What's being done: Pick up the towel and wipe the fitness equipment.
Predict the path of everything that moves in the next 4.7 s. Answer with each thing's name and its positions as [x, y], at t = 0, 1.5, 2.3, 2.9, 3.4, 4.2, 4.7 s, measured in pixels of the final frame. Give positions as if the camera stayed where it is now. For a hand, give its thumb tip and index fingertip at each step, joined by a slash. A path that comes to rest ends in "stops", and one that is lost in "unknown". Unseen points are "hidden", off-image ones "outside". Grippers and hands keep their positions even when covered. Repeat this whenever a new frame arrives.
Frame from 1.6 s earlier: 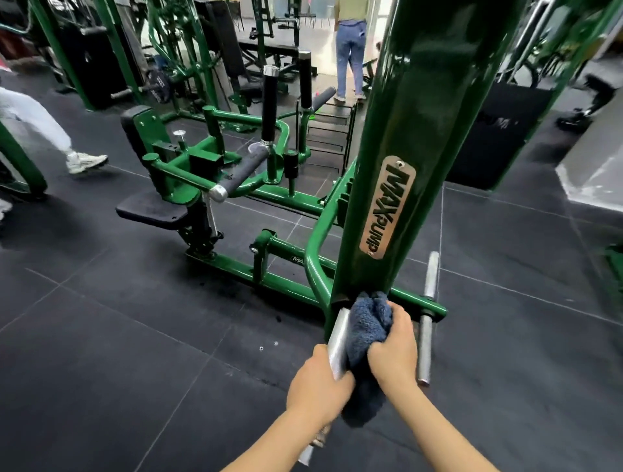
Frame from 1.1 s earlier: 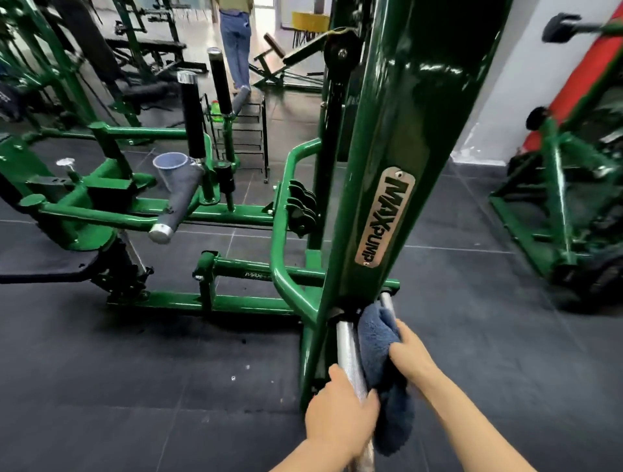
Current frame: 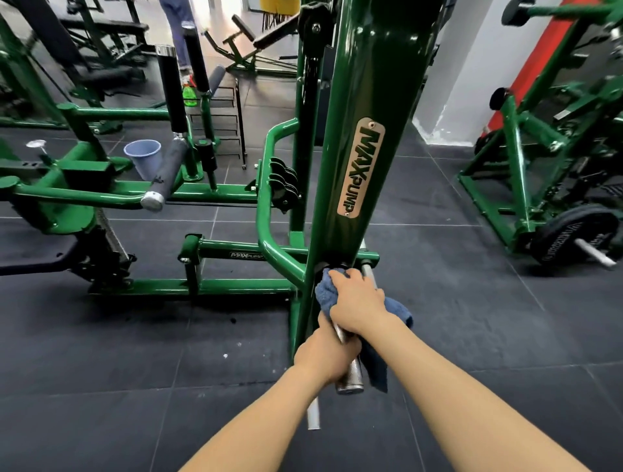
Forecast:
blue towel: [355, 311] [363, 414] [381, 363] [373, 393] [346, 347] [331, 302] [345, 373]
left hand: [358, 334]/[330, 317] [305, 381]/[313, 384] [364, 313]/[399, 379] [358, 354]/[381, 365] [318, 326]/[318, 329] [313, 295]/[329, 312] [309, 320]/[325, 337]
right hand: [333, 303]/[331, 275] [355, 379]/[341, 337] [399, 338]/[386, 277] [365, 372]/[355, 350] [329, 359]/[362, 305] [327, 271]/[352, 263] [331, 338]/[362, 326]

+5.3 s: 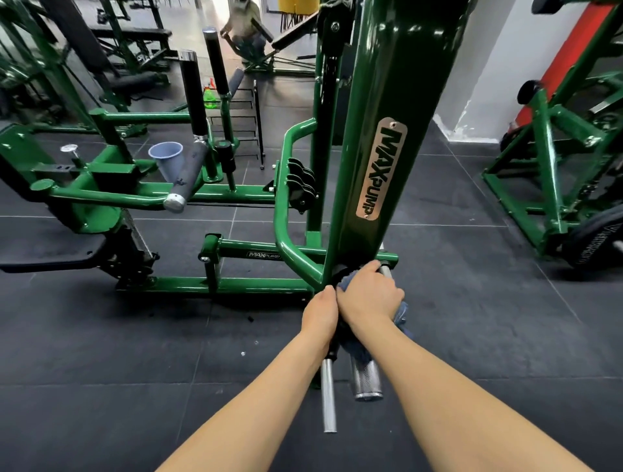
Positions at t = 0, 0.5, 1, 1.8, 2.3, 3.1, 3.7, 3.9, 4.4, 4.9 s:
blue towel: [358, 321] [354, 331] [365, 422] [300, 331] [329, 291] [328, 308] [345, 290] [346, 293] [343, 294] [332, 330]
left hand: [329, 290]/[346, 300] [326, 315]/[338, 334] [322, 369]/[329, 381] [308, 310]/[318, 316] [342, 264]/[324, 266] [329, 278]/[334, 287] [358, 282]/[347, 275] [358, 277]/[348, 278] [363, 282]/[354, 278] [346, 300]/[345, 304]
right hand: [340, 284]/[381, 264] [337, 296]/[384, 279] [345, 382]/[388, 337] [312, 266]/[323, 282] [355, 305]/[360, 314] [354, 293]/[359, 313] [357, 311]/[357, 322] [361, 305]/[358, 319] [360, 305]/[359, 320] [365, 303]/[362, 314]

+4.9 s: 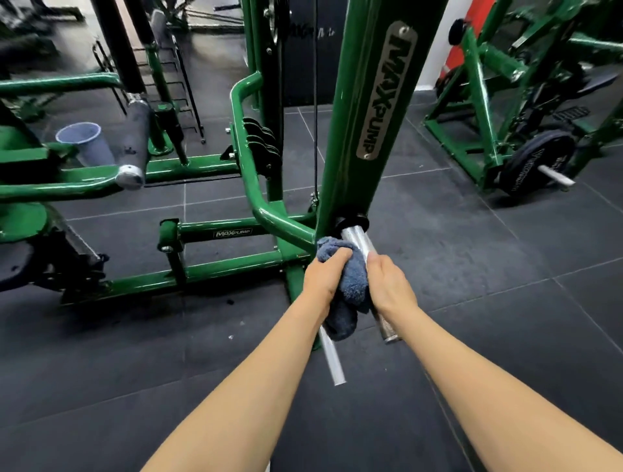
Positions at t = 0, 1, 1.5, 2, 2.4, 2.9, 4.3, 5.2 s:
blue towel: [347, 284] [349, 273] [367, 326] [344, 260] [338, 293] [325, 188] outside outside
left hand: [357, 250]/[353, 256] [351, 239]/[345, 244] [370, 290]/[366, 299] [350, 235]/[336, 232] [350, 254]/[345, 253] [305, 89]/[325, 159] [326, 13]/[313, 18] [314, 29]/[357, 30]
right hand: [374, 250]/[369, 264] [373, 249]/[368, 261] [377, 252]/[370, 261] [374, 251]/[369, 273] [348, 260]/[362, 247] [325, 185]/[353, 151] outside outside

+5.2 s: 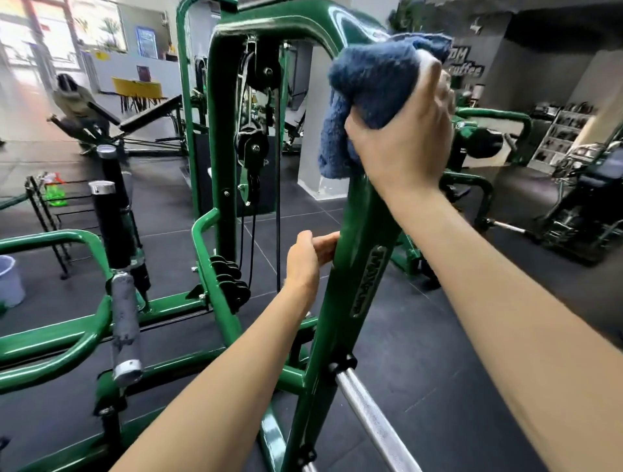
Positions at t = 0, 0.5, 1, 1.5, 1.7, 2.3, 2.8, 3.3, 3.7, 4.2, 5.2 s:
blue towel: [375, 88] [356, 250] [340, 309] [299, 365] [267, 355] [283, 357] [284, 362] [278, 372] [258, 370] [221, 317] [216, 311]
left hand: [310, 235]/[344, 239] [322, 244]/[320, 248] [275, 301]/[298, 309] [243, 369]/[255, 341] [236, 378]/[250, 345] [234, 372]/[251, 339] [237, 370]/[251, 336] [236, 376]/[250, 340] [230, 364]/[240, 334] [206, 332]/[192, 321] [243, 331]/[206, 327]
right hand: [351, 103]/[410, 57] [331, 278]/[374, 238] [318, 334]/[355, 299] [286, 425]/[291, 359] [271, 391]/[260, 352] [253, 373]/[251, 349] [257, 386]/[264, 355] [267, 417]/[281, 372] [254, 372]/[255, 358] [219, 317]/[229, 309] [204, 296]/[227, 288]

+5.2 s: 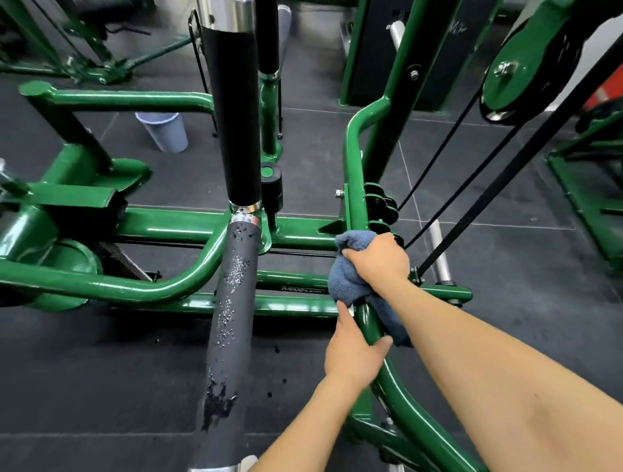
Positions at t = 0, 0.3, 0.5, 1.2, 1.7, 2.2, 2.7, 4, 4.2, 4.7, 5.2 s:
blue towel: [355, 274] [357, 290] [355, 286] [353, 220] [353, 201] [354, 202] [352, 225] [362, 272] [377, 299] [392, 346] [470, 297]
left hand: [390, 334]/[339, 295] [392, 342]/[351, 307] [390, 343]/[344, 309] [372, 283]/[333, 257] [362, 269]/[339, 252] [365, 274]/[357, 277] [376, 280]/[347, 262] [385, 364]/[343, 321] [359, 367]/[347, 336] [376, 387]/[363, 349] [416, 288]/[411, 284]
right hand: [346, 249]/[379, 245] [350, 283]/[382, 277] [353, 273]/[380, 269] [352, 215]/[383, 202] [358, 198]/[374, 190] [357, 199]/[377, 188] [356, 220]/[372, 203] [355, 311]/[390, 289] [368, 353]/[399, 329] [451, 399]/[447, 369] [534, 297]/[550, 261]

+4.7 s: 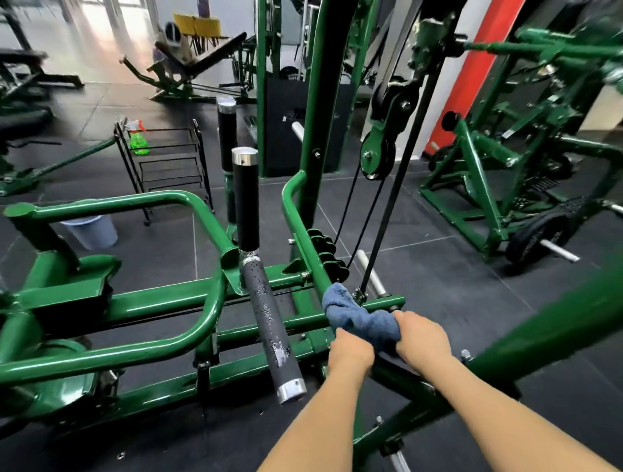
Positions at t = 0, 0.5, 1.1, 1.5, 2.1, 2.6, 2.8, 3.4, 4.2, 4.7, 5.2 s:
blue towel: [360, 319] [388, 266] [368, 220] [354, 149] [375, 184] [360, 154] [351, 166] [366, 210] [388, 197] [395, 174] [404, 169]
left hand: [359, 345]/[343, 331] [362, 270]/[359, 270] [356, 197]/[346, 197] [379, 137]/[369, 130] [359, 154]/[354, 162] [374, 170]/[371, 161] [364, 184]/[364, 176] [368, 174]/[369, 178] [379, 143]/[382, 159] [375, 131]/[380, 123] [383, 130]/[382, 126]
right hand: [402, 336]/[395, 321] [414, 255]/[414, 236] [379, 201]/[371, 197] [393, 138]/[394, 139] [391, 146]/[392, 148] [391, 149]/[389, 149] [390, 147]/[390, 149] [392, 148]/[393, 149] [405, 145]/[412, 153] [400, 130]/[409, 135] [420, 121]/[428, 108]

